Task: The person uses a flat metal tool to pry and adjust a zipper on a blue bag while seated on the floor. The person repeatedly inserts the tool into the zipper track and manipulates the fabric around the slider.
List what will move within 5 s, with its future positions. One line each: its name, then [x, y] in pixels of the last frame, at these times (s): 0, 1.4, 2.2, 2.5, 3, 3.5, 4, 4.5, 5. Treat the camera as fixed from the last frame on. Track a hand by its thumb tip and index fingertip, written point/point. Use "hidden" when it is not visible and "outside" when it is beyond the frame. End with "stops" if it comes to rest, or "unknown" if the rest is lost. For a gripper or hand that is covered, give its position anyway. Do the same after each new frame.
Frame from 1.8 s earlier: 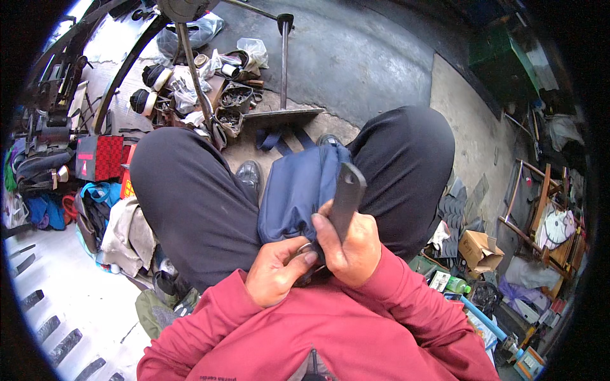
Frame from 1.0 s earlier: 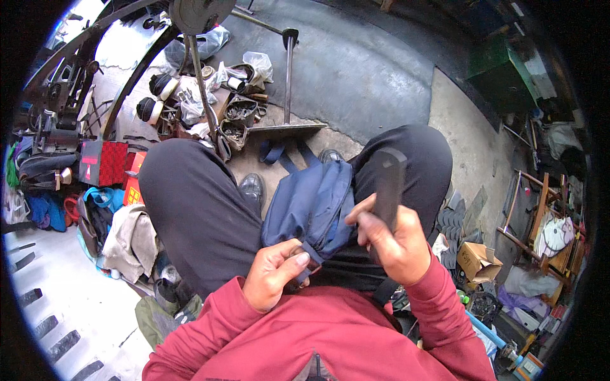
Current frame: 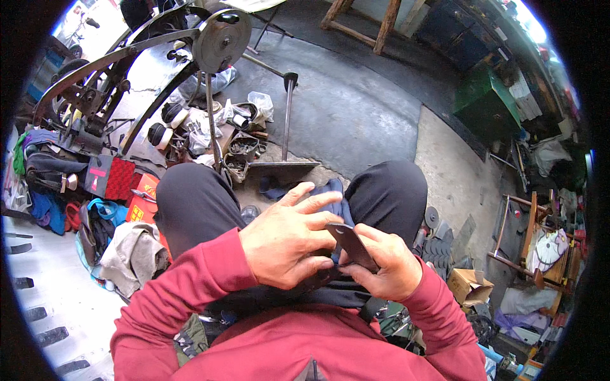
navy blue fabric bag: [329, 202] [335, 238] [351, 237] [349, 242] [351, 243] stops
flat metal blade tool: [356, 251] [445, 244] [433, 248] [433, 248] [469, 249] [460, 255] [455, 250] [446, 233] [454, 249]
left hand: [324, 262]/[336, 248] [419, 264]/[414, 268] [410, 263]/[407, 265] [402, 264]/[396, 264] [407, 267]/[401, 269] [404, 265]/[399, 269] [403, 265]/[396, 270] [402, 269]/[394, 271] [397, 271]/[391, 271]
right hand: [346, 269]/[346, 259] [420, 262]/[425, 256] [417, 267]/[425, 255] [415, 263]/[420, 258] [478, 244]/[461, 241] [443, 248]/[449, 241] [438, 245]/[445, 236] [430, 242]/[438, 225] [436, 249]/[444, 239]

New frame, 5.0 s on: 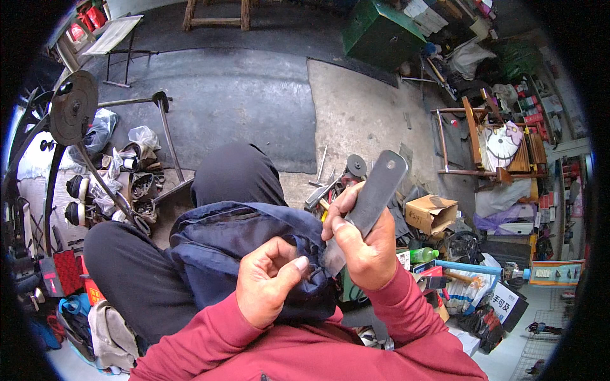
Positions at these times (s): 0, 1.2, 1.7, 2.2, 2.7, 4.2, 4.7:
navy blue fabric bag: [240, 252] [243, 254] [241, 253] [249, 263] [274, 255] [218, 282] [193, 293]
flat metal blade tool: [365, 212] [365, 204] [356, 212] [343, 215] [368, 233] [326, 255] [278, 246]
small blue fabric strip: hidden [283, 238] [326, 267] [86, 201] hidden hidden hidden
left hand: [305, 262]/[299, 265] [274, 238]/[278, 237] [316, 284]/[317, 275] [87, 227]/[96, 176] [289, 269]/[287, 225] [289, 297]/[310, 303] [236, 326]/[256, 304]
right hand: [339, 221]/[344, 206] [352, 199]/[351, 180] [335, 224]/[329, 220] [322, 239]/[324, 219] [345, 258]/[345, 237] [302, 288]/[304, 268] [242, 306]/[258, 291]

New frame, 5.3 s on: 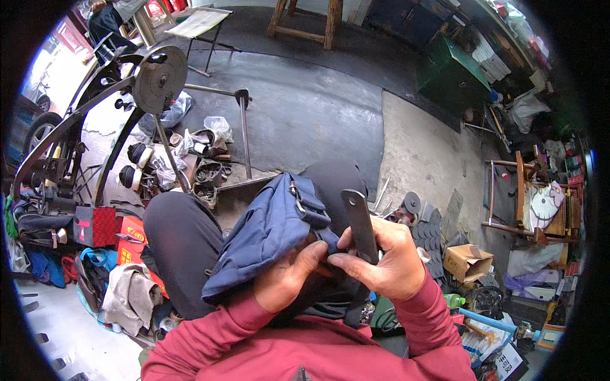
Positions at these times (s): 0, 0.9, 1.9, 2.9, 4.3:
flat metal blade tool: [363, 233] [364, 224] [404, 253] [387, 286] [388, 252]
left hand: [321, 245]/[329, 244] [334, 244]/[334, 253] [338, 246]/[339, 253] [346, 245]/[346, 253] [342, 239]/[347, 247]
right hand: [336, 259]/[349, 246] [348, 245]/[356, 242] [440, 254]/[399, 215] [361, 267]/[352, 255] [359, 243]/[352, 230]

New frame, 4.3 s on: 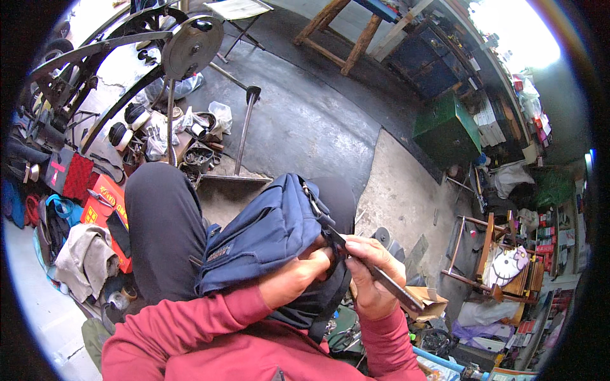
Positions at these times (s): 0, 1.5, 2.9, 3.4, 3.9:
navy blue fabric bag: [267, 234] [260, 214] [251, 197] [243, 193] [244, 192]
flat metal blade tool: [375, 271] [375, 248] [342, 231] [343, 213] [350, 214]
left hand: [330, 252]/[331, 261] [309, 233]/[320, 252] [287, 206]/[290, 228] [290, 194]/[294, 216] [290, 200]/[293, 217]
right hand: [348, 258]/[348, 244] [345, 245]/[344, 224] [316, 221]/[310, 201] [319, 206]/[314, 187] [324, 206]/[320, 187]

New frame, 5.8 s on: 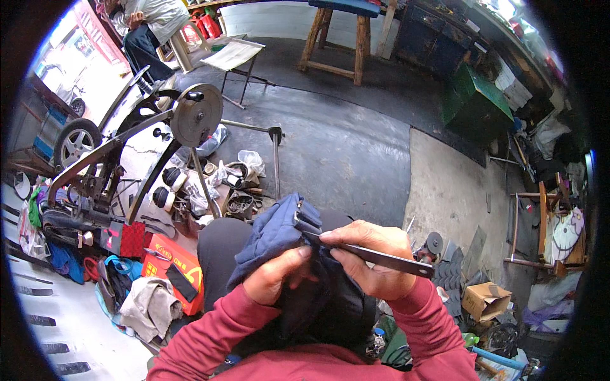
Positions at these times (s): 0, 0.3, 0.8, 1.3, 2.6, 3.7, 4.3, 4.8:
navy blue fabric bag: [276, 236] [282, 238] [282, 239] [277, 239] [281, 238] [285, 238] [290, 236] [292, 232]
flat metal blade tool: [367, 254] [365, 248] [364, 233] [361, 231] [362, 209] [373, 207] [403, 227] [395, 222]
left hand: [304, 246]/[315, 265] [314, 249]/[324, 265] [316, 251]/[324, 266] [315, 244]/[315, 256] [309, 247]/[312, 266] [306, 253]/[318, 265] [327, 250]/[334, 266] [337, 238]/[342, 256]
right hand: [336, 249]/[329, 237] [335, 244]/[325, 233] [323, 233]/[319, 228] [321, 234]/[317, 229] [318, 225]/[317, 223] [337, 210]/[330, 213] [385, 216]/[368, 228] [371, 216]/[360, 228]

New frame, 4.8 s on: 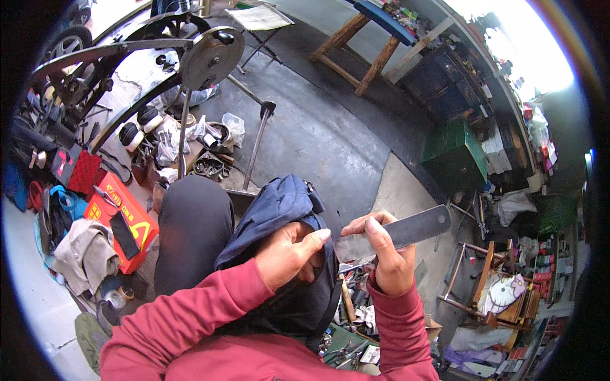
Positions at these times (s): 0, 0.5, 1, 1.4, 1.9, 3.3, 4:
flat metal blade tool: [393, 234] [385, 227] [375, 217] [370, 207] [371, 213] [375, 239] [376, 245]
left hand: [326, 233]/[322, 252] [323, 240]/[327, 253] [327, 242]/[332, 252] [325, 241]/[331, 250] [321, 241]/[330, 246] [330, 245]/[322, 260] [318, 248]/[321, 261]
right hand: [374, 223]/[356, 230] [362, 214]/[346, 224] [342, 213]/[336, 225] [339, 208]/[336, 210] [340, 214]/[336, 213] [347, 233]/[342, 232] [347, 234]/[343, 232]

